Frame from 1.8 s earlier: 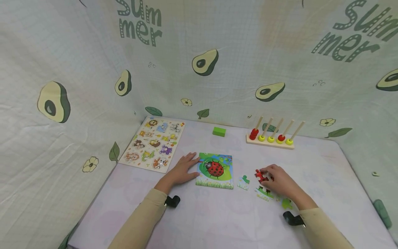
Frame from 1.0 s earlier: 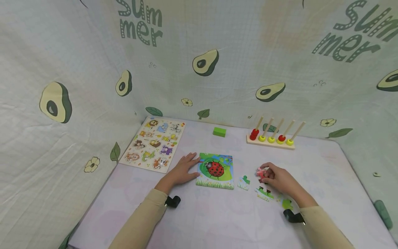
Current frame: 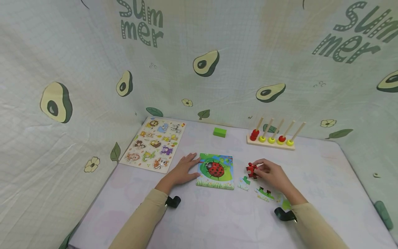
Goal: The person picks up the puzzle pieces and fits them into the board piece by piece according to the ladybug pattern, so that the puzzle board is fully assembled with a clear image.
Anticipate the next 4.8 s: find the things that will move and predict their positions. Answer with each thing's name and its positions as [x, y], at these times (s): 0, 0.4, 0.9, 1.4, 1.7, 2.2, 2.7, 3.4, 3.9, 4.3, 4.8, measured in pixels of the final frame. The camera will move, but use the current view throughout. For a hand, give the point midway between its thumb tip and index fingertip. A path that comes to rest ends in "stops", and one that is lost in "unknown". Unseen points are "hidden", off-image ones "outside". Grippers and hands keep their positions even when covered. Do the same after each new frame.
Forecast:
red ladybug-body puzzle piece: [252, 170] [240, 169] [227, 167] [217, 168] stops
right hand: [256, 170] [244, 168] [231, 168] [221, 170] [219, 171] [215, 173] [215, 174] [214, 173] [215, 174] [216, 174] [220, 174]

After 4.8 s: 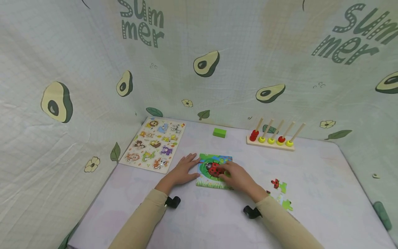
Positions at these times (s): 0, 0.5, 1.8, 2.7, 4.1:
red and green puzzle piece: [279, 185] [279, 185] [278, 184] [277, 182] [242, 171]
right hand: [220, 174] [237, 173] [282, 186] [281, 182] [246, 171]

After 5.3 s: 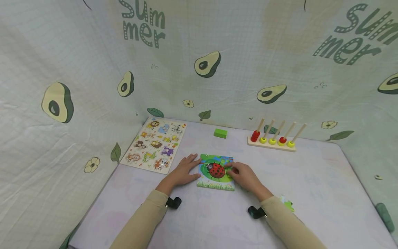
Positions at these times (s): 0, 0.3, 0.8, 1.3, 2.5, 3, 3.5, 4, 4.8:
dark green and white corner puzzle piece: hidden hidden hidden hidden [245, 184] [245, 183] [246, 180] [241, 179] [215, 176]
right hand: [227, 172] [227, 175] [227, 176] [229, 175] [246, 186] [248, 187] [248, 184] [244, 178] [218, 175]

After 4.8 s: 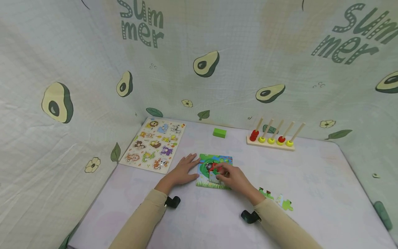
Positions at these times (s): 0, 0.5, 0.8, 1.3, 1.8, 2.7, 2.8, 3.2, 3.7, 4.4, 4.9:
dark green and white corner puzzle piece: [215, 176] [205, 178] [204, 178] [202, 180] stops
puzzle piece with ladybug legs and grass: [266, 194] [266, 194] [266, 194] [266, 194] [266, 194] [266, 194] hidden hidden hidden [263, 190] [262, 187]
right hand: [217, 175] [207, 176] [205, 176] [205, 179] [206, 180] [219, 177] [224, 177] [240, 181] [259, 189] [263, 194] [262, 188]

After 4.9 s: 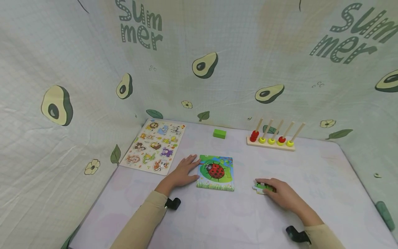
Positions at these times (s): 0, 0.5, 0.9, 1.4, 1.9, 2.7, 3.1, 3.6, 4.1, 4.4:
puzzle piece with ladybug legs and grass: [262, 187] [255, 185] [245, 182] [227, 180] [216, 181] [214, 183] stops
right hand: [262, 188] [257, 185] [247, 183] [229, 182] [219, 181] [216, 185] [216, 186] [216, 185] [228, 183] [241, 183]

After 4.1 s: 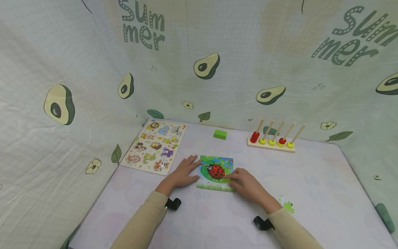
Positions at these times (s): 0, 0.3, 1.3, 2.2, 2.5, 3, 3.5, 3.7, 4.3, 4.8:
lime green and white corner puzzle piece: [287, 204] [287, 204] [287, 204] [281, 197] [273, 189] [262, 181] [262, 182] [262, 181] [260, 180] [254, 180]
right hand: [229, 183] [242, 184] [280, 199] [278, 198] [271, 190] [259, 179] [266, 186] [266, 186] [264, 181] [259, 179]

